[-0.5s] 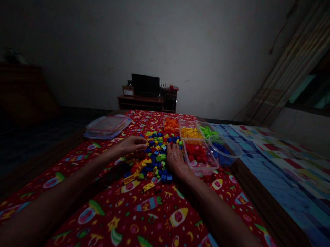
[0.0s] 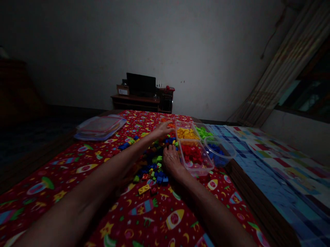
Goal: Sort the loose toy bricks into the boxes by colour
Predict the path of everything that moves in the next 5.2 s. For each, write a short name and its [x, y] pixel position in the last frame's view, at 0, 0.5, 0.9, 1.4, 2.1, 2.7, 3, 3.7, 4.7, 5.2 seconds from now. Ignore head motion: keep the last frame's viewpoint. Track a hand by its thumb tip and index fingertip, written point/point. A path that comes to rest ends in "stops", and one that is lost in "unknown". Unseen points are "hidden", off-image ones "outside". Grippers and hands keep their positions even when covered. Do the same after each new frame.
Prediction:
large yellow brick: hidden hidden [125, 155] [126, 142] [145, 136] [171, 130] [183, 130] hidden hidden hidden
left hand: [174, 129]/[174, 125] [124, 154]/[126, 153] [125, 157]/[122, 156] [126, 141]/[128, 145] [145, 135]/[144, 136] [171, 131]/[169, 132] [185, 132]/[182, 129] unknown
right hand: [168, 157]/[165, 148] [167, 156]/[165, 146] [167, 156]/[165, 145] [167, 156]/[165, 146] [167, 155]/[165, 146] [166, 155]/[165, 146] [165, 157]/[163, 151] [168, 156]/[165, 146] [167, 144]/[160, 140] [170, 137]/[162, 133]

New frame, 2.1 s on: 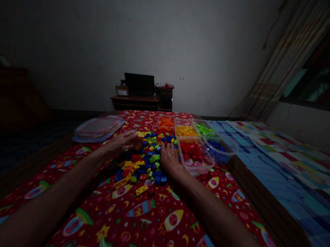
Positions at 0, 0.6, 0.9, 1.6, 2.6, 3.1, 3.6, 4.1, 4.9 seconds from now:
large yellow brick: [141, 135] [168, 129] [181, 127] hidden hidden hidden hidden hidden hidden
blue brick: hidden hidden hidden hidden hidden hidden [165, 148] [186, 129] hidden
left hand: [140, 135]/[140, 135] [168, 129]/[166, 130] [183, 129]/[180, 127] unknown
right hand: [165, 155]/[163, 145] [164, 154]/[163, 145] [163, 156]/[161, 150] [166, 155]/[162, 145] [164, 143]/[157, 139] [166, 136]/[157, 131] [169, 152]/[167, 149] [187, 132]/[186, 132] [164, 149]/[170, 150]

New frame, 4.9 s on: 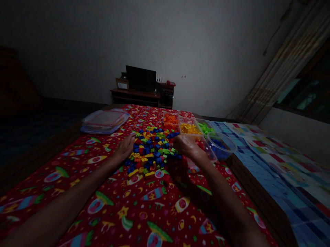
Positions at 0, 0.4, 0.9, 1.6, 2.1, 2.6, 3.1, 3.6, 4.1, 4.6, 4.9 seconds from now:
blue brick: hidden hidden hidden hidden [157, 149] [171, 135] hidden hidden hidden hidden hidden
blue brick: hidden hidden hidden hidden hidden hidden hidden [158, 145] [205, 128] hidden hidden
left hand: [134, 138]/[137, 135] [135, 140]/[138, 137] [136, 139]/[139, 136] [140, 138]/[142, 139] [149, 149]/[151, 147] [150, 148]/[153, 140] [152, 145]/[152, 146] [158, 144]/[157, 155] [142, 141]/[145, 141] [148, 144]/[152, 143] [152, 141]/[151, 140]
right hand: [173, 144]/[178, 145] [171, 152]/[172, 150] [195, 129]/[195, 129] [193, 129]/[192, 127] [160, 156]/[158, 155] [171, 139]/[171, 139] [219, 131]/[216, 129] [157, 151]/[156, 146] [204, 130]/[204, 128] [212, 129]/[212, 126] [183, 136]/[180, 136]

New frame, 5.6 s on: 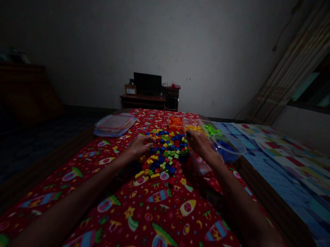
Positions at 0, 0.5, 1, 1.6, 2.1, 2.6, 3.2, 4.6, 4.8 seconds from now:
green brick: hidden hidden hidden [170, 143] [209, 122] hidden hidden hidden hidden
blue brick: hidden hidden hidden hidden hidden hidden hidden [174, 138] [187, 131]
left hand: [154, 144]/[155, 144] [148, 147]/[150, 145] [152, 145]/[156, 140] [168, 146]/[169, 142] [161, 140]/[162, 140] [160, 139]/[161, 141] [156, 139]/[156, 140] [155, 146]/[160, 138] [159, 146]/[161, 138]
right hand: [188, 138]/[186, 136] [224, 133]/[223, 129] [201, 131]/[199, 133] [171, 151]/[168, 148] [210, 123]/[209, 123] unknown

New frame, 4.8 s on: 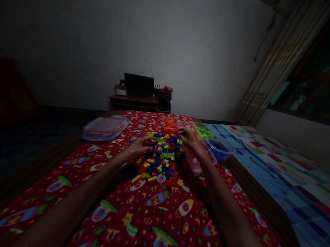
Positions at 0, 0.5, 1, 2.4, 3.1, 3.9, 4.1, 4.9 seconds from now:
left hand: [156, 149]/[157, 141] [159, 144]/[158, 139] [161, 144]/[162, 141] [150, 152]/[147, 155] [156, 148]/[153, 146] [158, 153]/[162, 151] [158, 155]/[160, 154] [157, 150]/[156, 150]
right hand: [181, 135]/[178, 131] [208, 132]/[206, 128] [159, 150]/[155, 143] [171, 145]/[169, 146] [155, 153]/[154, 151] [218, 135]/[216, 132] [205, 129]/[203, 128] [179, 135]/[177, 132]

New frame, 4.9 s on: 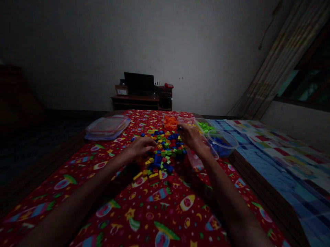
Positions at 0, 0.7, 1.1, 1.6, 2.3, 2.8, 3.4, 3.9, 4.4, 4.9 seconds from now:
blue brick: [179, 127] [222, 127] hidden hidden hidden hidden hidden hidden hidden hidden
small yellow brick: hidden hidden hidden hidden hidden hidden [165, 141] [186, 129] hidden hidden
left hand: [157, 147]/[157, 147] [153, 162]/[153, 156] [157, 143]/[154, 142] [158, 147]/[158, 146] [154, 153]/[154, 154] [154, 154]/[155, 154] [157, 148]/[155, 149] [160, 147]/[157, 147] [158, 144]/[157, 140] [159, 141]/[157, 139]
right hand: [179, 132]/[177, 129] [221, 128]/[220, 125] [171, 135]/[172, 140] [186, 129]/[185, 131] [210, 125]/[209, 124] [169, 152]/[166, 151] [171, 148]/[163, 142] [188, 130]/[186, 128] [194, 120]/[191, 120] [160, 145]/[156, 144]

